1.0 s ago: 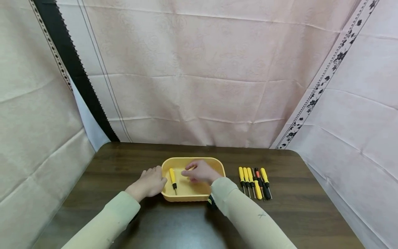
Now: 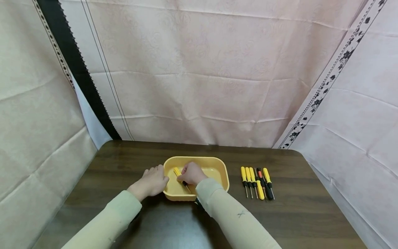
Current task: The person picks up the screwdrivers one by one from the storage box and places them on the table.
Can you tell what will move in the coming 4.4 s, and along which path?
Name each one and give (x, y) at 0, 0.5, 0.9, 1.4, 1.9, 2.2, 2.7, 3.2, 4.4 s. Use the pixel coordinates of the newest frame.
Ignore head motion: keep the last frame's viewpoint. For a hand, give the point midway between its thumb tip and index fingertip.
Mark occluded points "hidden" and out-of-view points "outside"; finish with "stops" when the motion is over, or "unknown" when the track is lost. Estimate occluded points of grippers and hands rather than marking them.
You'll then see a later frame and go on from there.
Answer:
yellow and black screwdriver: (182, 179) (196, 182) (201, 182) (201, 181) (200, 181) (202, 173) (212, 162) (232, 161) (276, 177)
right hand: (179, 179) (193, 183) (199, 182) (199, 182) (198, 181) (199, 173) (210, 160) (229, 159) (273, 174)

